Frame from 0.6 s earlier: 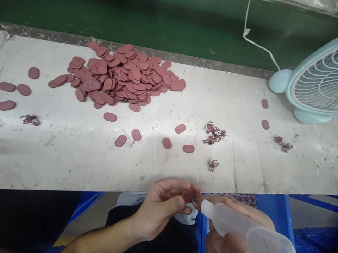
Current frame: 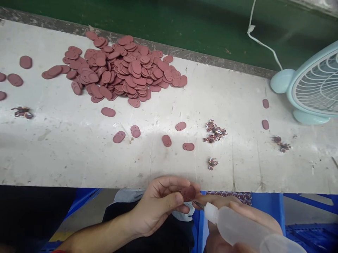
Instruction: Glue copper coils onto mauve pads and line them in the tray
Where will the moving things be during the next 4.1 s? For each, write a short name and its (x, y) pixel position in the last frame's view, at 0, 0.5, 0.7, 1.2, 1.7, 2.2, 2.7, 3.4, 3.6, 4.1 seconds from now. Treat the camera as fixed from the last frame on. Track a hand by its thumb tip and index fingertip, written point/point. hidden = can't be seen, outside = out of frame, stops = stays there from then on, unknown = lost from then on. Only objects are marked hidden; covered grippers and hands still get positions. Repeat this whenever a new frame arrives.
clear glue bottle: hidden (248, 236) (286, 209) (266, 166) stops
mauve oval pad: (189, 193) (189, 194) (187, 192) (181, 188) (183, 193) (191, 204) (194, 207) (220, 209) (226, 210) (234, 220)
copper coil: (212, 163) (212, 163) (212, 163) (212, 163) (219, 188) (199, 206) (198, 202) (227, 207) (231, 208) (238, 219)
left hand: (185, 197)/(189, 185) (185, 197)/(190, 185) (184, 196)/(188, 184) (175, 189)/(181, 179) (179, 197)/(183, 186) (188, 213)/(189, 201) (187, 209)/(188, 214) (150, 176)/(153, 158) (127, 150)/(121, 119) (151, 149)/(159, 119)

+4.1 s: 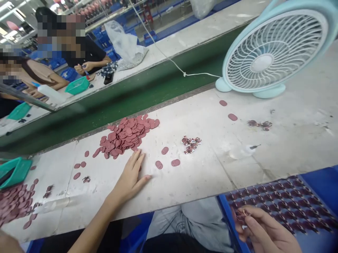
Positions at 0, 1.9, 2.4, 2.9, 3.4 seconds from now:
clear glue bottle: (240, 153) (240, 153) (240, 153) (243, 159) (231, 179)
mauve oval pad: (234, 216) (277, 243) hidden hidden hidden
mauve oval pad: (175, 162) hidden (178, 165) (176, 196) hidden
copper coil: (242, 214) (281, 242) hidden hidden hidden
right hand: (245, 215)/(241, 209) (275, 241)/(278, 239) (277, 190)/(253, 181) (248, 155)/(232, 151) (231, 177)/(214, 171)

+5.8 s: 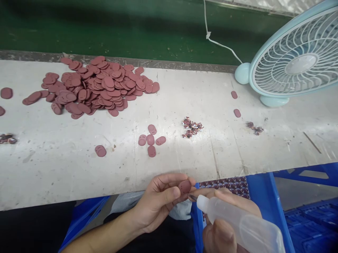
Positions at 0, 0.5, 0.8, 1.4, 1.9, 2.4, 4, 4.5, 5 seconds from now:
clear glue bottle: (239, 221) (233, 149) (240, 148) stops
mauve oval pad: (184, 187) (176, 181) (165, 175) (170, 181) (173, 183) (180, 186) (226, 231) (209, 220) hidden
copper coil: hidden hidden (188, 134) (179, 186) (178, 187) (185, 186) (228, 227) (211, 218) hidden
left hand: (181, 189)/(185, 177) (172, 182)/(177, 171) (161, 175)/(166, 165) (168, 187)/(169, 171) (173, 192)/(170, 189) (178, 193)/(177, 194) unknown
right hand: (264, 248)/(236, 208) (244, 155)/(240, 141) (197, 153)/(193, 141) (181, 191)/(179, 184) (179, 193)/(177, 193) (185, 190)/(184, 192) (228, 227)/(227, 226) (208, 222)/(210, 219) (230, 214)/(225, 211)

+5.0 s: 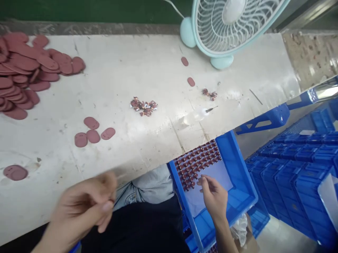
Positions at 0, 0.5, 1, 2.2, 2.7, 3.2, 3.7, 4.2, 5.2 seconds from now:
clear glue bottle: (194, 117) (199, 113) (176, 182) (176, 195) (189, 122) stops
mauve oval pad: hidden (127, 184) (119, 175) (117, 184) (112, 180) (98, 179) (92, 185) (97, 187) (112, 183)
copper coil: hidden hidden hidden hidden hidden hidden (148, 142) (146, 149) (118, 178)
right hand: (201, 178)/(199, 177) (208, 105)/(193, 103) (152, 187)/(155, 161) (150, 207)/(153, 179) (196, 119)/(188, 113) (133, 132)/(127, 109) (155, 148)/(149, 136) (148, 153)/(144, 151) (123, 189)/(111, 184)

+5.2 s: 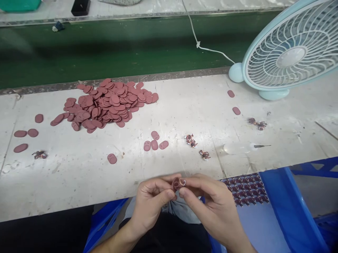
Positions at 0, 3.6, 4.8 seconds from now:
clear glue bottle: (238, 148) (238, 148) (248, 204)
mauve oval pad: (112, 159) hidden (182, 193)
left hand: (174, 190)/(172, 193) (186, 226)/(188, 226) (185, 209)/(184, 184)
right hand: (182, 193)/(178, 185) (255, 207)/(245, 202) (245, 204)/(234, 184)

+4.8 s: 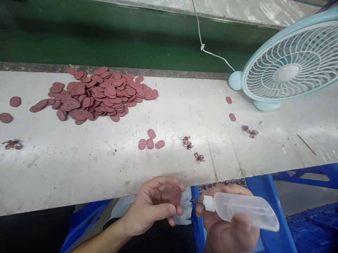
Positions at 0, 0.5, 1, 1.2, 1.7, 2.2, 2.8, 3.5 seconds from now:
clear glue bottle: (241, 209) (235, 214) (228, 220) (229, 222) (228, 226) (230, 152) (236, 153) (236, 153)
mauve oval pad: (175, 195) (178, 195) (178, 195) (178, 195) (178, 195) (172, 190) (166, 186) (175, 192)
copper coil: (199, 157) (199, 157) (199, 157) (199, 157) (199, 157) (199, 157) (202, 158) (179, 190)
left hand: (178, 212)/(178, 186) (176, 196)/(178, 189) (175, 196)/(179, 187) (176, 196)/(180, 188) (175, 195)/(178, 187) (170, 192)/(173, 180) (163, 190)/(166, 180) (172, 200)/(171, 190)

